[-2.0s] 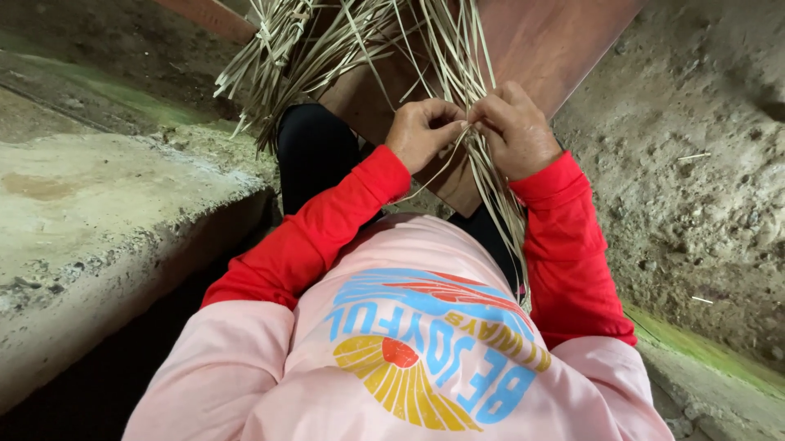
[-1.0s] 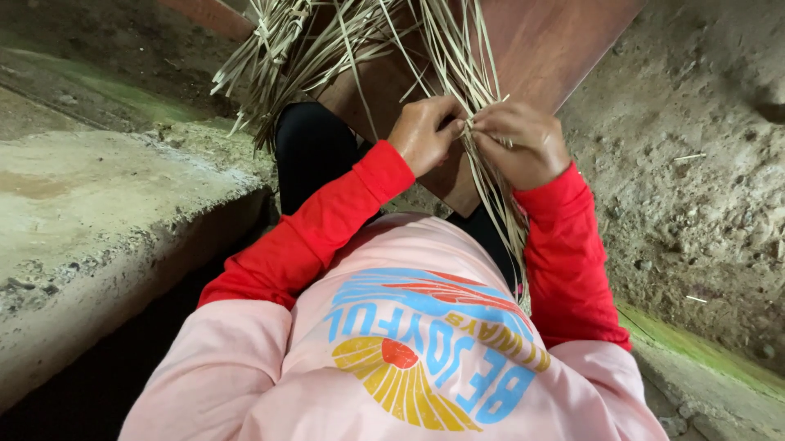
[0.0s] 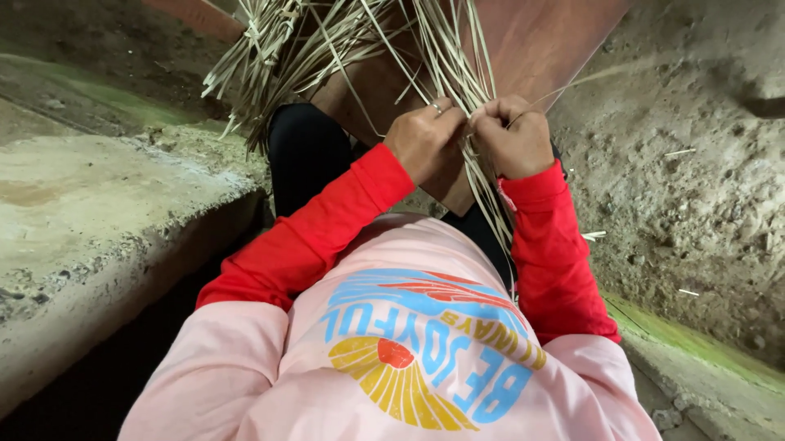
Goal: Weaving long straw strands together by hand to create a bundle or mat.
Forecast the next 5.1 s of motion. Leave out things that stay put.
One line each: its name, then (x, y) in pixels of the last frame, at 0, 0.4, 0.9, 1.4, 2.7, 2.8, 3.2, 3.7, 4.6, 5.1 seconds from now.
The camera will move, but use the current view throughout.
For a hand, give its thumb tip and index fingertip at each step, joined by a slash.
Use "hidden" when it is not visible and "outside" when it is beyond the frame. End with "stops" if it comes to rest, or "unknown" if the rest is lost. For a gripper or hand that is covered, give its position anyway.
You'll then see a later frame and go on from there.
partly woven straw bundle: (470, 129) (478, 125) stops
left hand: (463, 130)/(463, 122) (462, 122)/(465, 122) (466, 115)/(469, 110) (469, 113)/(470, 107) (471, 120)/(459, 134) (470, 119)/(461, 133) (469, 116)/(468, 127) (466, 113)/(475, 113) (473, 118)/(467, 120) (462, 112)/(443, 127)
right hand: (473, 118)/(473, 119) (488, 115)/(500, 108) (482, 98)/(488, 103) (473, 106)/(485, 98) (472, 93)/(477, 95) (472, 95)/(477, 96) (482, 114)/(478, 111) (505, 105)/(519, 104) (470, 102)/(474, 101) (713, 80)/outside

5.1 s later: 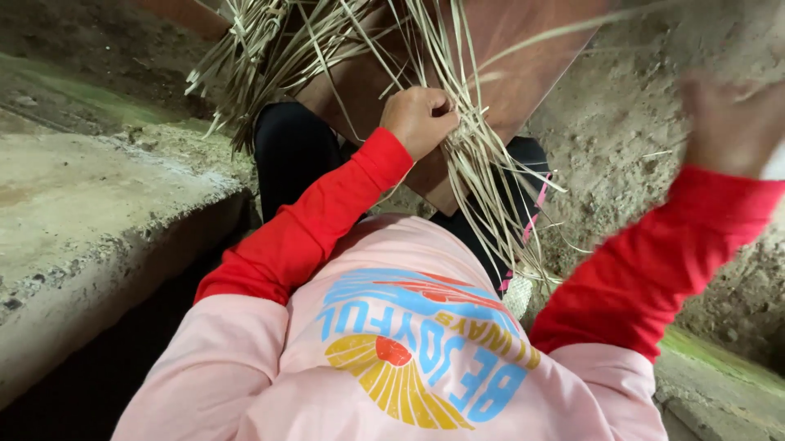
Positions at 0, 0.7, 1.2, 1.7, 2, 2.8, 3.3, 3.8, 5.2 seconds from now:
left hand: (450, 114)/(432, 129) (473, 107)/(434, 116) (448, 148)/(453, 124) (462, 146)/(455, 131) (459, 134)/(458, 127) (461, 135)/(462, 135) (463, 145)/(467, 134) (462, 139)/(455, 132) (469, 132)/(468, 126)
right hand: (689, 85)/(773, 73) (445, 177)/(495, 127) (464, 168)/(493, 136) (467, 162)/(496, 141) (471, 163)/(498, 140) (457, 161)/(473, 169) (458, 158)/(472, 167) (454, 175)/(463, 169) (472, 134)/(470, 133)

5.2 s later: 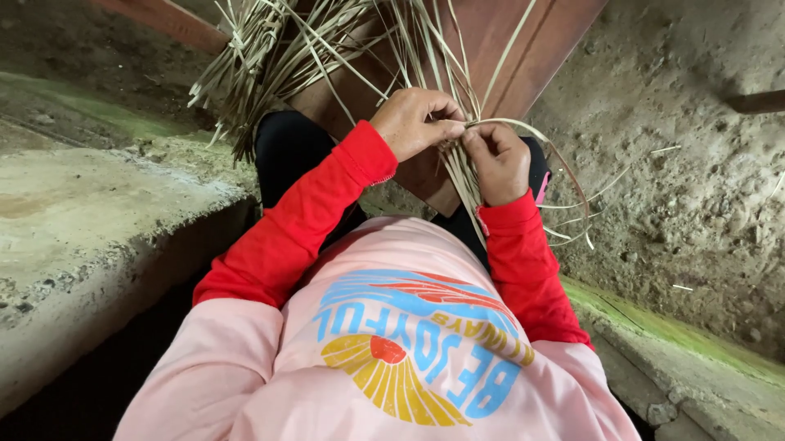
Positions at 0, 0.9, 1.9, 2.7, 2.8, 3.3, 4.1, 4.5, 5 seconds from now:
partly woven straw bundle: (459, 132) (443, 136) (458, 128) (457, 138) (457, 139) (454, 138) (416, 174) (422, 183) (493, 157)
left hand: (465, 133)/(464, 127) (438, 71)/(452, 54) (457, 154)/(440, 169) (466, 116)/(460, 116) (466, 123)/(457, 122) (464, 120)/(448, 91) (443, 152)/(440, 148) (429, 77)/(432, 51) (553, 9)/outside
right hand: (469, 135)/(468, 134) (459, 140)/(459, 142) (477, 135)/(479, 132) (471, 146)/(475, 137) (470, 145)/(473, 137) (472, 147)/(491, 121) (448, 214)/(431, 182) (463, 230)/(447, 196) (475, 208)/(504, 163)

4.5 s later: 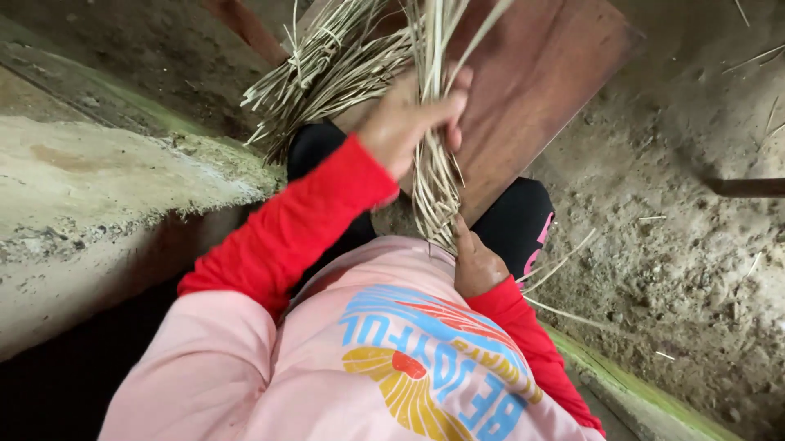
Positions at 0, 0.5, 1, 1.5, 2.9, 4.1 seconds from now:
partly woven straw bundle: (438, 202) (502, 190) (487, 168) stops
loose bunch of straw strands: (356, 77) (356, 77) (356, 77) (356, 79) (369, 123) (240, 139)
left hand: (468, 101)/(470, 83) (567, 71)/(522, 8) (261, 130)/(276, 134) (281, 133)/(278, 124) (321, 211)/(340, 203) (268, 197)/(270, 191)
right hand: (467, 254)/(457, 219) (482, 233)/(513, 195) (493, 208)/(524, 173) (497, 221)/(520, 184) (473, 49)/(475, 28) outside

